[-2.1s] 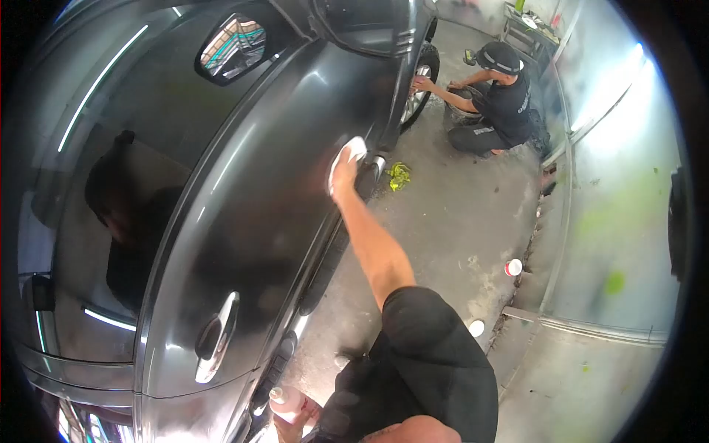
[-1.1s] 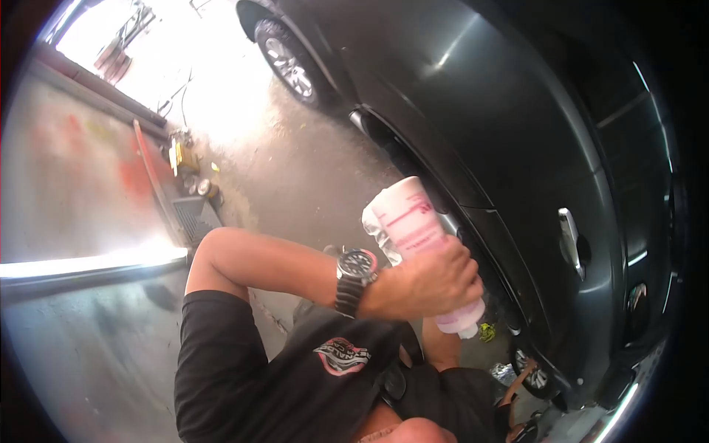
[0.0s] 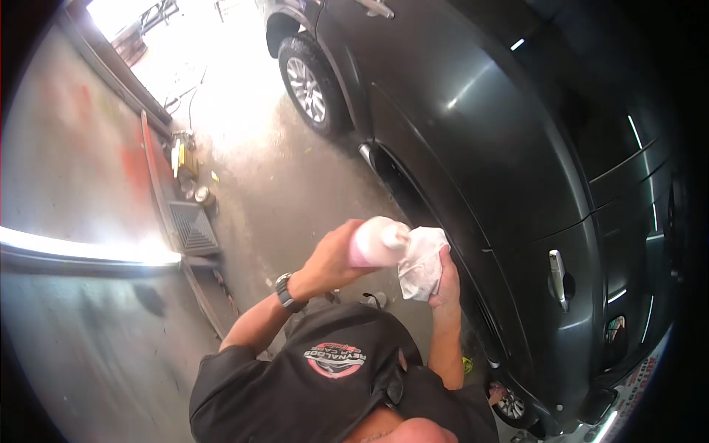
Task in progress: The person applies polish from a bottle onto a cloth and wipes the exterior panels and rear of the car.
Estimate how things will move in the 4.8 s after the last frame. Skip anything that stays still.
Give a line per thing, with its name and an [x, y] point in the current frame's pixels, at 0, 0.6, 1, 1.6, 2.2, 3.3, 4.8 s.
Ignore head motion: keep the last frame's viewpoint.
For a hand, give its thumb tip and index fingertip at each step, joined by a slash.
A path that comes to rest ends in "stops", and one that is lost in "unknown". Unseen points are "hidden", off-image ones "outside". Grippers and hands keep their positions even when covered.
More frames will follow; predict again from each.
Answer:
white polishing cloth: [422, 264] [371, 143] [309, 80] [244, 44] outside outside outside
pink polish bottle: [373, 244] [303, 149] [247, 73] [205, 47] [213, 11] outside outside
left hand: [378, 268]/[372, 226] [316, 167]/[312, 133] [260, 80]/[263, 63] [212, 52]/[212, 40] [217, 10]/[216, 7] outside outside
right hand: [447, 245]/[425, 238] [404, 135]/[373, 125] [331, 63]/[305, 65] [259, 31]/[244, 36] outside outside outside

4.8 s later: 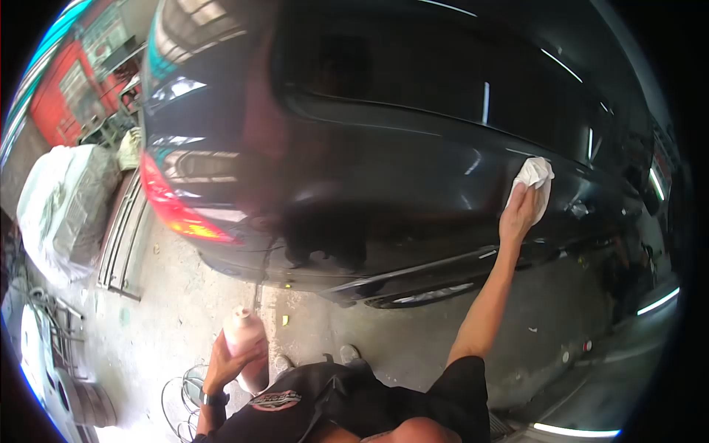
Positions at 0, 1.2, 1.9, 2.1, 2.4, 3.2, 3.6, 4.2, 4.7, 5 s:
white polishing cloth: [533, 184] [175, 44] [129, 58] [133, 134] [273, 138] [195, 155] outside outside [159, 151] [451, 166]
pink polish bottle: [247, 348] [189, 305] [168, 302] [172, 304] [161, 313] [172, 312] [165, 302] [177, 295] [177, 314] [167, 319]
left hand: [259, 352]/[244, 329] [192, 310]/[199, 301] [174, 304]/[172, 286] [176, 309]/[174, 288] [167, 316]/[167, 299] [177, 319]/[178, 296] [171, 313]/[174, 294] [186, 303]/[182, 282] [184, 320]/[183, 299] [175, 327]/[174, 305]
right hand: [519, 184]/[524, 174] [162, 82]/[165, 62] [126, 89]/[131, 70] [132, 170]/[130, 152] [258, 159]/[273, 137] [188, 191]/[196, 175] outside outside [154, 191]/[150, 169] [433, 149]/[446, 144]

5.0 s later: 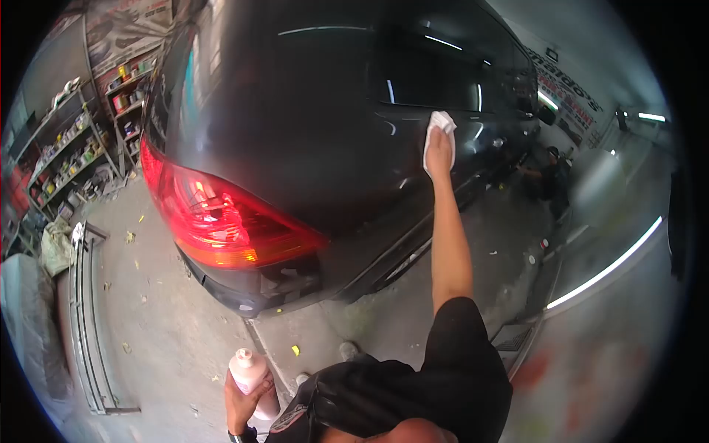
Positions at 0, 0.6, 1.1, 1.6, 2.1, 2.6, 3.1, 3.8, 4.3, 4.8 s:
white polishing cloth: [440, 135] [468, 134] [480, 162] [403, 232] [482, 163] [462, 170] [388, 268] [385, 313] [386, 282] [430, 205]
pink polish bottle: [254, 382] [332, 331] [371, 311] [351, 323] [358, 319] [370, 318] [351, 336] [340, 313] [344, 320] [291, 360]
left hand: [271, 382]/[248, 364] [349, 332]/[326, 317] [387, 310]/[364, 302] [364, 331]/[349, 316] [374, 318]/[351, 307] [385, 325]/[363, 312] [368, 342]/[350, 315] [349, 328]/[347, 301] [358, 325]/[342, 299] [301, 356]/[276, 344]
right hand: [430, 127]/[429, 124] [456, 135]/[461, 125] [483, 153]/[476, 155] [395, 230]/[405, 226] [487, 155]/[480, 159] [449, 173]/[460, 162] [402, 259]/[385, 253] [405, 290]/[375, 289] [411, 267]/[383, 262] [414, 206]/[424, 201]

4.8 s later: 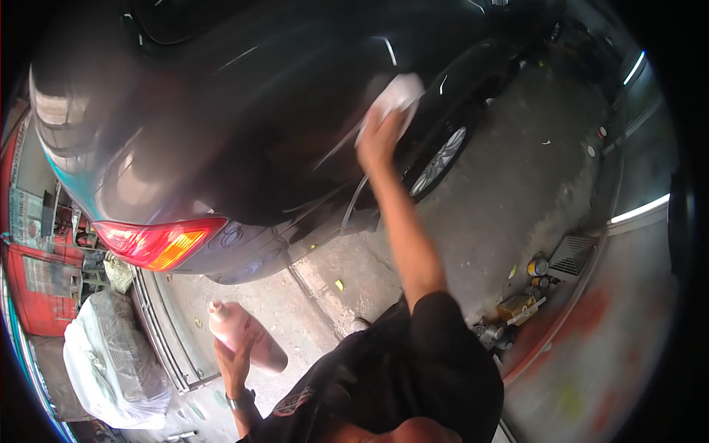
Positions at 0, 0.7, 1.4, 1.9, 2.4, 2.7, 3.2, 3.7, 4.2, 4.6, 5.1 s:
white polishing cloth: [394, 103] [424, 79] [352, 176] [391, 101] [270, 184] [216, 179] [326, 73] [404, 93] [492, 41] [448, 74] [358, 199]
pink polish bottle: [247, 337] [244, 352] [235, 363] [232, 369] [230, 358] [236, 339] [245, 341] [267, 331] [356, 234] [350, 250] [311, 326]
left hand: [252, 333]/[234, 321] [248, 347]/[230, 337] [240, 360]/[223, 351] [236, 366]/[219, 358] [234, 354]/[220, 344] [242, 338]/[224, 327] [252, 338]/[234, 323] [277, 329]/[257, 312] [369, 232]/[346, 226] [365, 251]/[349, 243] [323, 324]/[304, 313]
right hand: [368, 112]/[387, 100] [413, 78]/[418, 74] [334, 181]/[351, 168] [373, 103]/[381, 99] [247, 216]/[247, 193] [215, 215]/[210, 194] [296, 101]/[311, 68] [386, 99]/[407, 76] [491, 37]/[489, 38] [437, 85]/[437, 69] [361, 212]/[354, 200]

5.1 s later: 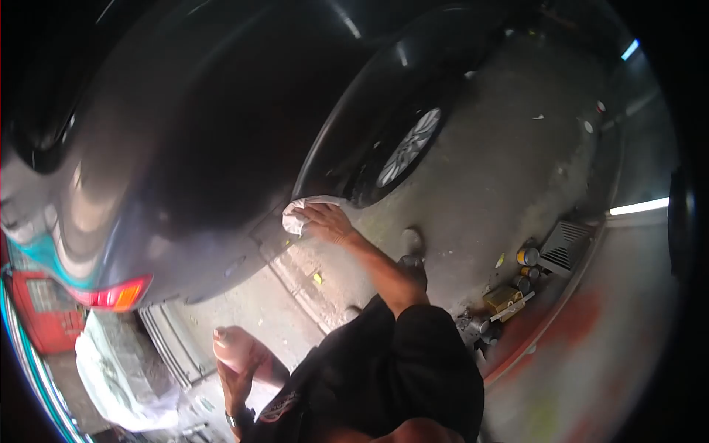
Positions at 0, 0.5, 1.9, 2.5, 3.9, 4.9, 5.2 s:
white polishing cloth: [304, 213] [468, 29] [377, 73] [324, 218] [327, 227] [274, 230] [203, 281]
pink polish bottle: [249, 357] [286, 287] [241, 339] [222, 349] [210, 356] [194, 362] [190, 367]
left hand: [259, 356]/[244, 343] [296, 287]/[276, 275] [250, 340]/[241, 331] [233, 352]/[223, 338] [219, 361]/[212, 348] [202, 369]/[194, 353] [198, 372]/[189, 356]
right hand: [308, 225]/[299, 214] [465, 19]/[464, 20] [365, 68]/[378, 66] [327, 213]/[335, 207] [325, 227]/[331, 220] [258, 237]/[280, 222] [191, 289]/[200, 269]

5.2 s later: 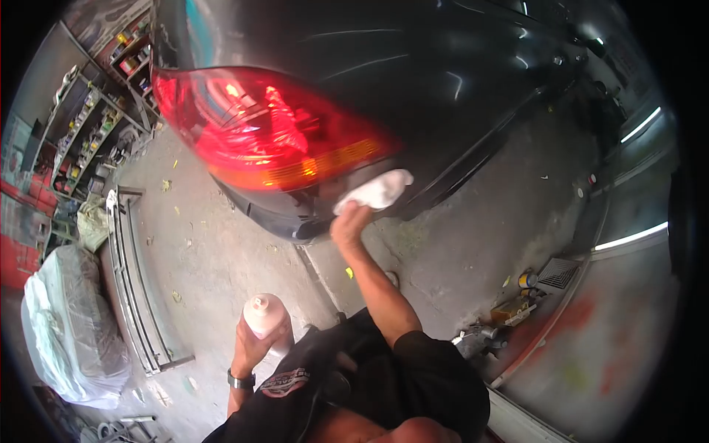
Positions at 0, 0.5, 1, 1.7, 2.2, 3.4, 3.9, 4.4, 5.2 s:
white polishing cloth: [376, 192] [427, 154] [255, 178] [329, 195] [319, 186] [310, 188] [320, 184] [371, 247] [284, 309]
pink polish bottle: [267, 322] [262, 325] [245, 326] [245, 331] [258, 330] [262, 320] [272, 319] [243, 331] [214, 291]
left hand: [284, 328]/[265, 307] [278, 332]/[257, 308] [260, 334]/[239, 313] [258, 336]/[238, 322] [271, 335]/[251, 316] [277, 327]/[255, 304] [287, 329]/[266, 299] [258, 337]/[238, 306] [231, 304]/[228, 281]
right hand: [354, 197]/[367, 181] [392, 168]/[401, 156] [254, 197]/[241, 176] [338, 211]/[317, 203] [319, 200]/[308, 186] [311, 198]/[315, 199] [322, 190]/[325, 184] [411, 230]/[380, 208] [306, 289]/[283, 278]

